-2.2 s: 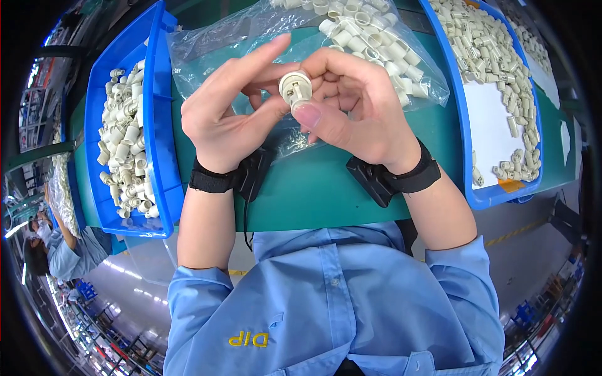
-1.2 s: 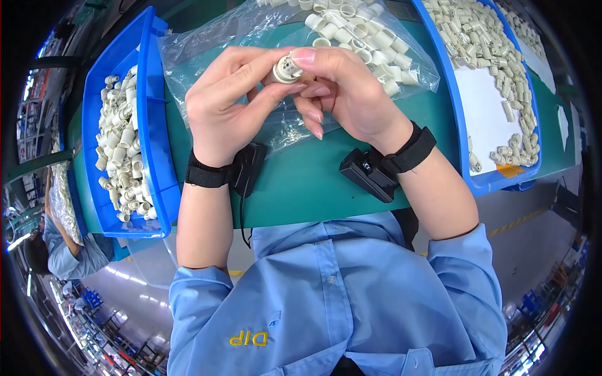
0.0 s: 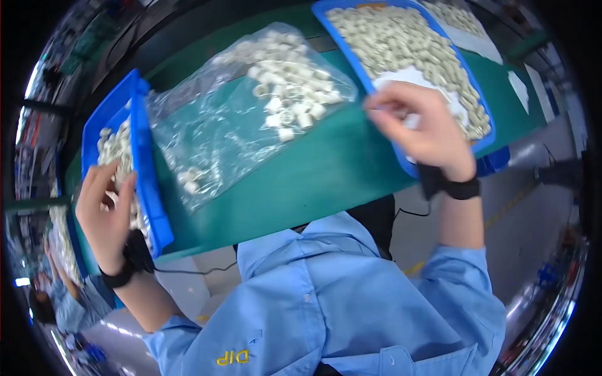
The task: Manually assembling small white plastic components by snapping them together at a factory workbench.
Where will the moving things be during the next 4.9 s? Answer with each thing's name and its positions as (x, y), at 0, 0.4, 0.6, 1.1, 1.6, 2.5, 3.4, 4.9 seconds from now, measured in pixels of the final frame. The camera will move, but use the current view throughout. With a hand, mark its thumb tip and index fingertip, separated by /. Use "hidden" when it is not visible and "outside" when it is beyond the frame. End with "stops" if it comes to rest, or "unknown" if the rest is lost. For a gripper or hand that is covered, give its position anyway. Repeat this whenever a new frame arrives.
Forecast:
white slotted plastic socket core: hidden (421, 141) (426, 100) (268, 52) (251, 94) (246, 113) (243, 109) (236, 124)
white plastic sleeve: hidden hidden hidden hidden (246, 110) (236, 106) (229, 108) (235, 114)
left hand: (133, 179)/(121, 166) (117, 152)/(116, 146) (214, 135)/(218, 131) (262, 79)/(268, 70) (255, 115)/(244, 97) (243, 117)/(241, 89) (227, 122)/(206, 114) (239, 117)/(240, 99)
right hand: (380, 122)/(377, 112) (424, 143)/(422, 131) (418, 108)/(418, 96) (270, 66)/(263, 52) (256, 102)/(245, 83) (252, 121)/(239, 100) (242, 118)/(241, 97) (247, 130)/(233, 117)

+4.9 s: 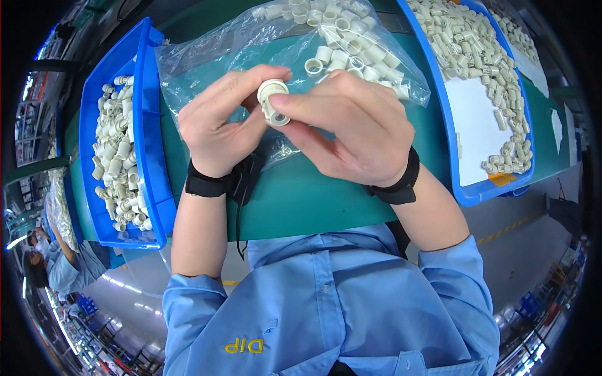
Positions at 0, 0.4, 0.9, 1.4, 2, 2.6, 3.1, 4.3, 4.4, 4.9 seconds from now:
white slotted plastic socket core: (276, 110) (268, 113) (271, 114) (277, 122) (271, 129) (279, 126) (298, 109) (316, 116) (311, 109) hidden
white plastic sleeve: (272, 91) (271, 93) (276, 91) (276, 94) (276, 99) (278, 103) (281, 101) (288, 119) (284, 113) hidden
left hand: (275, 95)/(283, 73) (278, 95)/(280, 71) (288, 103)/(271, 76) (274, 98)/(274, 73) (284, 106)/(274, 81) (287, 108)/(287, 81) (291, 109)/(291, 80) (306, 129)/(307, 92) (303, 129)/(303, 90) (102, 159)/(90, 148)
right hand: (287, 117)/(277, 102) (287, 119)/(273, 107) (285, 121)/(269, 102) (291, 127)/(276, 120) (291, 125)/(276, 120) (293, 127)/(279, 119) (300, 123)/(304, 101) (332, 88)/(271, 133) (332, 86)/(265, 127) (469, 128)/(466, 115)

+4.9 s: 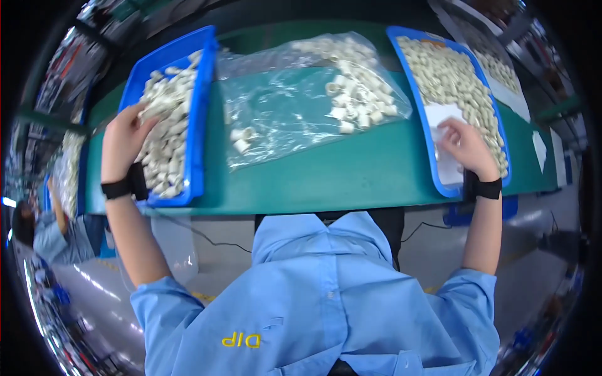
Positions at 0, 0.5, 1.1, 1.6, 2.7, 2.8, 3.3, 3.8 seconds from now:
white slotted plastic socket core: hidden hidden (398, 139) (370, 109) (317, 91) stops
left hand: (154, 118)/(146, 106) (244, 130)/(248, 123) (284, 88)/(294, 86) (329, 96)/(335, 83) (305, 95)/(309, 75) (307, 95)/(310, 74) (307, 91)/(301, 69) (312, 91)/(301, 71)
right hand: (445, 139)/(443, 130) (437, 157)/(435, 147) (400, 144)/(408, 134) (367, 111)/(374, 101) (319, 104)/(326, 85) (319, 105)/(325, 85) (318, 109)/(323, 88) (320, 105)/(318, 87)

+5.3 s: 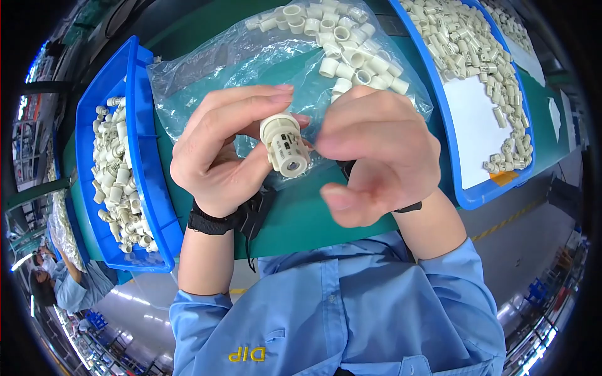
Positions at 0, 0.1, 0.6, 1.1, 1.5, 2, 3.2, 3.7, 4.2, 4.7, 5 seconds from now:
white slotted plastic socket core: (288, 152) (285, 155) (292, 132) (279, 101) (287, 119) (291, 109) hidden hidden hidden hidden hidden
white plastic sleeve: (278, 127) (277, 129) (284, 119) (280, 112) (290, 111) (272, 112) hidden hidden hidden hidden hidden
white slotted plastic socket core: hidden hidden hidden hidden hidden hidden (491, 129) (331, 33) (311, 69) (283, 100) (276, 108)
white plastic sleeve: hidden hidden hidden hidden hidden hidden hidden hidden (271, 85) (245, 99) (248, 95)
left hand: (287, 130)/(280, 97) (285, 129)/(277, 96) (290, 121)/(281, 93) (281, 112)/(281, 86) (290, 115)/(292, 85) (287, 115)/(282, 78) (232, 173)/(228, 159) (322, 70)/(329, 58) (281, 96)/(271, 85) (259, 101)/(258, 73) (267, 109)/(269, 78)
right hand: (312, 175)/(317, 135) (329, 176)/(332, 138) (283, 142)/(298, 139) (280, 103)/(277, 124) (282, 118)/(281, 130) (301, 111)/(258, 124) (488, 135)/(490, 124) (336, 34)/(334, 16) (327, 74)/(331, 37) (305, 109)/(302, 80) (294, 122)/(293, 92)

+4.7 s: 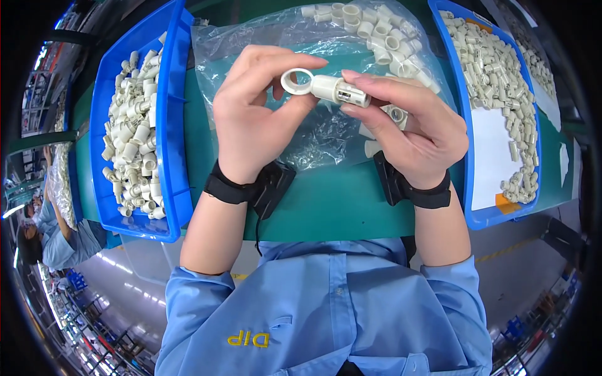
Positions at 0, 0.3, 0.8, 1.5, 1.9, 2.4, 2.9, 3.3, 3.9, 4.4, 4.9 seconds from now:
white slotted plastic socket core: (340, 91) (334, 97) (344, 90) (333, 94) (327, 99) (331, 98) (330, 99) (327, 102) (329, 100) (262, 112) hidden
white plastic sleeve: (297, 82) (299, 79) (300, 78) (302, 82) (308, 84) (313, 83) (318, 92) (319, 102) (324, 107) (252, 109) hidden
left hand: (308, 87)/(318, 60) (313, 96)/(323, 67) (317, 89)/(325, 53) (310, 90)/(316, 60) (313, 88)/(313, 60) (302, 86)/(319, 63) (312, 98)/(323, 69) (320, 105)/(326, 77) (327, 113)/(331, 83) (275, 131)/(267, 89) (115, 128)/(104, 111)
right hand: (356, 105)/(364, 77) (344, 114)/(357, 87) (351, 110)/(364, 79) (341, 112)/(347, 90) (336, 109)/(340, 93) (330, 111)/(345, 100) (335, 110)/(345, 95) (342, 105)/(322, 116) (339, 106)/(321, 122) (378, 125)/(387, 125) (508, 188)/(508, 173)

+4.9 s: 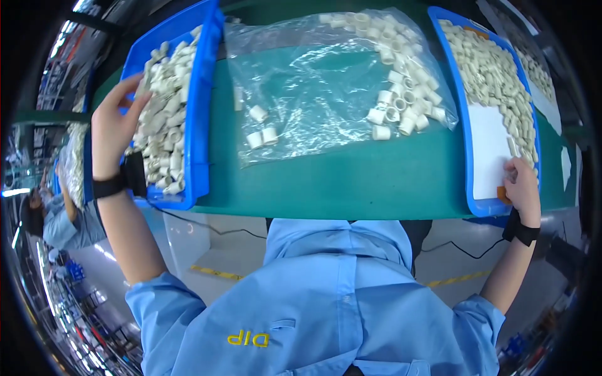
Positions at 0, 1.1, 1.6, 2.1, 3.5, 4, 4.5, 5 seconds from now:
white slotted plastic socket core: hidden (388, 43) (383, 49) (348, 77) (335, 83) (336, 88) (345, 88) (349, 84)
white plastic sleeve: hidden hidden (338, 59) (322, 82) (320, 71) (327, 76) (328, 83) (326, 78)
left hand: (146, 100)/(138, 84) (370, 58)/(379, 44) (341, 68)/(338, 53) (334, 91)/(332, 70) (321, 81)/(327, 53) (321, 79)/(330, 58) (324, 88)/(341, 66) (327, 84)/(335, 59)
right hand: (510, 182)/(509, 167) (393, 40)/(393, 30) (391, 43)/(391, 35) (361, 68)/(359, 55) (349, 98)/(341, 80) (347, 96)/(336, 77) (350, 95)/(340, 75) (356, 89)/(353, 72)

